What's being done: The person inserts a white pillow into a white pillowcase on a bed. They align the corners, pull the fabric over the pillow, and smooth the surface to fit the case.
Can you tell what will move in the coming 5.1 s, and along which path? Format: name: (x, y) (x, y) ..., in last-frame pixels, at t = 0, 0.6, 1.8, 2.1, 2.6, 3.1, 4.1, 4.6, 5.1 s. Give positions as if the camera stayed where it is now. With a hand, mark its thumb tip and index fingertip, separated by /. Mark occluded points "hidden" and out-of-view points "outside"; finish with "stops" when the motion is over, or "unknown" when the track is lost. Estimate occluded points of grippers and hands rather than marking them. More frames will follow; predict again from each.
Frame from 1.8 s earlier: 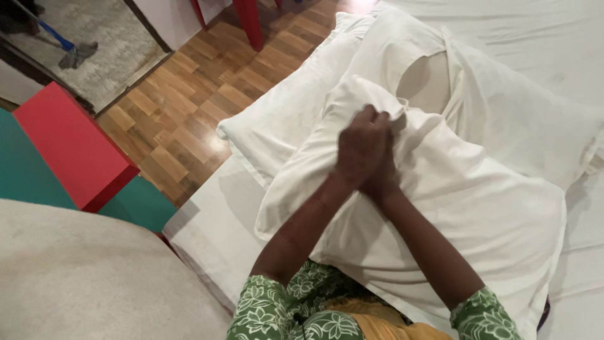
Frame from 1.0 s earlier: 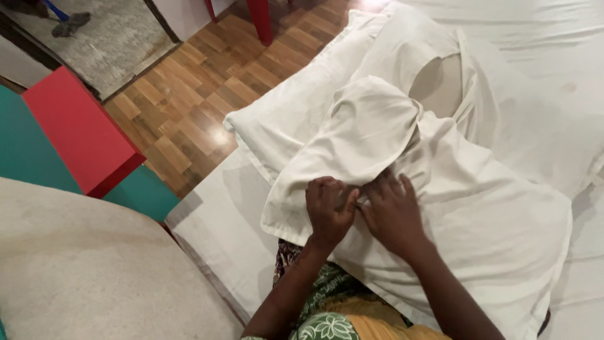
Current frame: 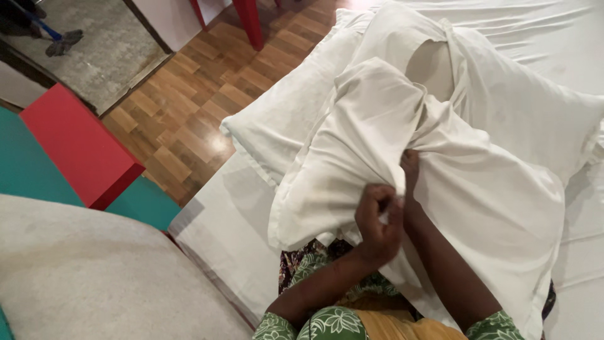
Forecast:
white pillow in white pillowcase: (423, 194) (442, 158) (439, 160) (450, 162) (454, 166) (462, 158) (462, 166) (452, 168) (452, 160)
left hand: (400, 196)/(395, 196) (369, 168)/(356, 157) (363, 179)/(351, 164) (361, 166)/(351, 151) (388, 177)/(388, 165) (388, 172)/(385, 156) (372, 178)/(368, 172) (372, 196)/(362, 194) (362, 183)/(357, 174)
right hand: (378, 166)/(382, 153) (398, 131)/(402, 121) (347, 185)/(346, 176) (387, 161)/(383, 154) (492, 96)/(487, 74) (498, 89)/(490, 75) (500, 95)/(501, 101) unknown

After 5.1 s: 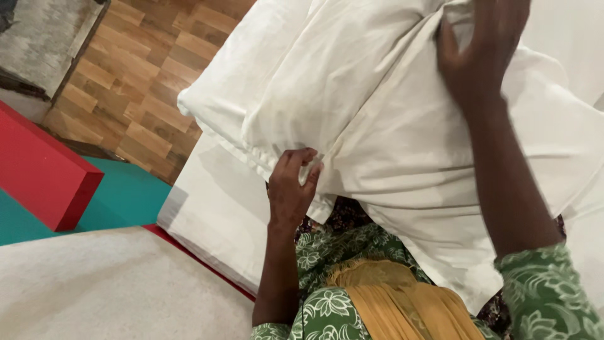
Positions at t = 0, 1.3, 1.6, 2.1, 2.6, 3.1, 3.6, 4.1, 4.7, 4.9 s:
white pillow in white pillowcase: (420, 118) (425, 116) (425, 125) (388, 175) (370, 160) (364, 159) (361, 146) (366, 143) (384, 145) (390, 144)
left hand: (322, 166)/(315, 155) outside outside (229, 63)/(210, 75) (343, 111)/(343, 85) (348, 148)/(345, 118) (349, 146)/(352, 128) (308, 200)/(305, 197) (323, 176)/(301, 149) (331, 168)/(315, 147)
right hand: (446, 32)/(461, 6) (453, 19)/outside (453, 68)/(457, 69) (425, 98)/(426, 109) (410, 91)/(405, 91) (402, 57)/(400, 50) (352, 41)/(345, 37) (347, 33)/(355, 25) (454, 147)/(504, 125) (453, 145)/(489, 132)

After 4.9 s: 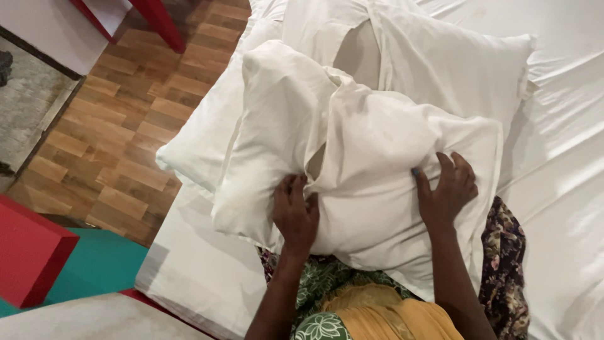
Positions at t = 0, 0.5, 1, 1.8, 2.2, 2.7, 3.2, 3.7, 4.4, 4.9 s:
white pillow in white pillowcase: (363, 170) (384, 176) (435, 205) (445, 205) (445, 205) (451, 208) (446, 209) (442, 205) stops
left hand: (316, 192)/(302, 174) (322, 191)/(322, 187) (382, 184)/(377, 177) (365, 222)/(368, 214) (372, 225)/(373, 221) (382, 262)/(379, 228) (368, 255)/(369, 242) (362, 227)/(356, 228) (347, 245)/(340, 241) (353, 240)/(350, 242)
right hand: (414, 169)/(439, 157) (500, 158)/(494, 166) (514, 201)/(521, 200) (389, 159)/(414, 136) (403, 160)/(410, 148) (419, 171)/(415, 154) (427, 161)/(421, 150) (447, 123)/(438, 115) (425, 101)/(433, 99) (460, 134)/(445, 102)

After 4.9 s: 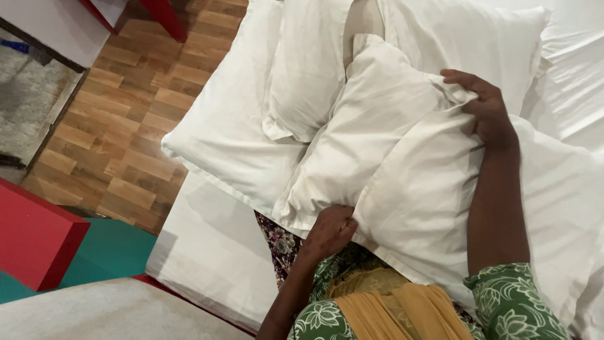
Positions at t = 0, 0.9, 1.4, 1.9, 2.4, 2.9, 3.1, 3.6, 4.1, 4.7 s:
white pillow in white pillowcase: (444, 184) (447, 188) (449, 189) (448, 188) (450, 191) (446, 191) (443, 192) (444, 192) (435, 180) (429, 172)
left hand: (353, 225)/(350, 226) (376, 226)/(375, 206) (382, 227)/(378, 204) (371, 223)/(370, 210) (369, 218)/(362, 224) (364, 220)/(354, 219) (348, 245)/(343, 240) (335, 250)/(333, 242) (287, 196)/(280, 181) (298, 209)/(297, 185)
right hand: (462, 112)/(447, 79) (490, 88)/(481, 86) (446, 102)/(433, 103) (444, 104)/(434, 103) (439, 95)/(438, 91) (418, 81)/(422, 79) (429, 74)/(427, 72) (413, 87)/(402, 81) (383, 55)/(394, 42) (401, 60)/(412, 53)

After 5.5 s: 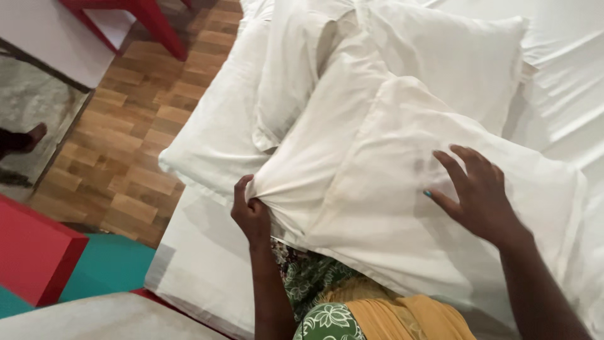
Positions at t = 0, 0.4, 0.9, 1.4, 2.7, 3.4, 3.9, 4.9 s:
white pillow in white pillowcase: (415, 179) (428, 198) (430, 201) (422, 182) (425, 182) (417, 191) (425, 201) (424, 206)
left hand: (254, 202)/(253, 177) (347, 191)/(346, 167) (366, 171)/(349, 139) (333, 144)/(312, 125) (332, 148)/(313, 130) (414, 204)/(411, 174) (376, 165)/(365, 135) (372, 168)/(361, 138)
right hand: (429, 193)/(440, 152) (418, 221)/(455, 190) (420, 210)/(447, 186) (416, 174)/(431, 155) (414, 173)/(429, 155) (413, 179)/(429, 162) (424, 236)/(440, 213) (478, 245)/(525, 231)

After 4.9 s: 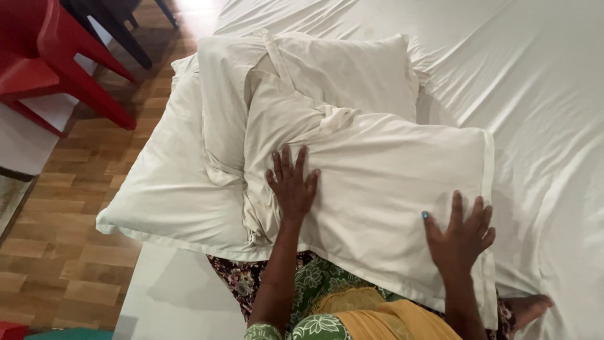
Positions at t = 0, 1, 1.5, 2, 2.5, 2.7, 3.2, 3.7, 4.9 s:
white pillow in white pillowcase: (368, 194) (362, 189) (362, 190) (365, 185) (364, 179) (362, 179) (365, 179) (366, 184) (394, 192)
left hand: (317, 172)/(301, 148) (338, 189)/(333, 170) (372, 175)/(359, 144) (349, 152)/(342, 138) (315, 97)/(323, 91) (299, 94)/(304, 84) (355, 148)/(350, 127) (294, 183)/(286, 168) (321, 217)/(321, 204)
right hand: (422, 217)/(452, 193) (450, 208)/(484, 196) (406, 183)/(418, 162) (452, 182)/(469, 170) (453, 179)/(469, 167) (453, 179)/(467, 167) (428, 190)/(461, 169) (465, 211)/(487, 200) (532, 234)/(539, 230)

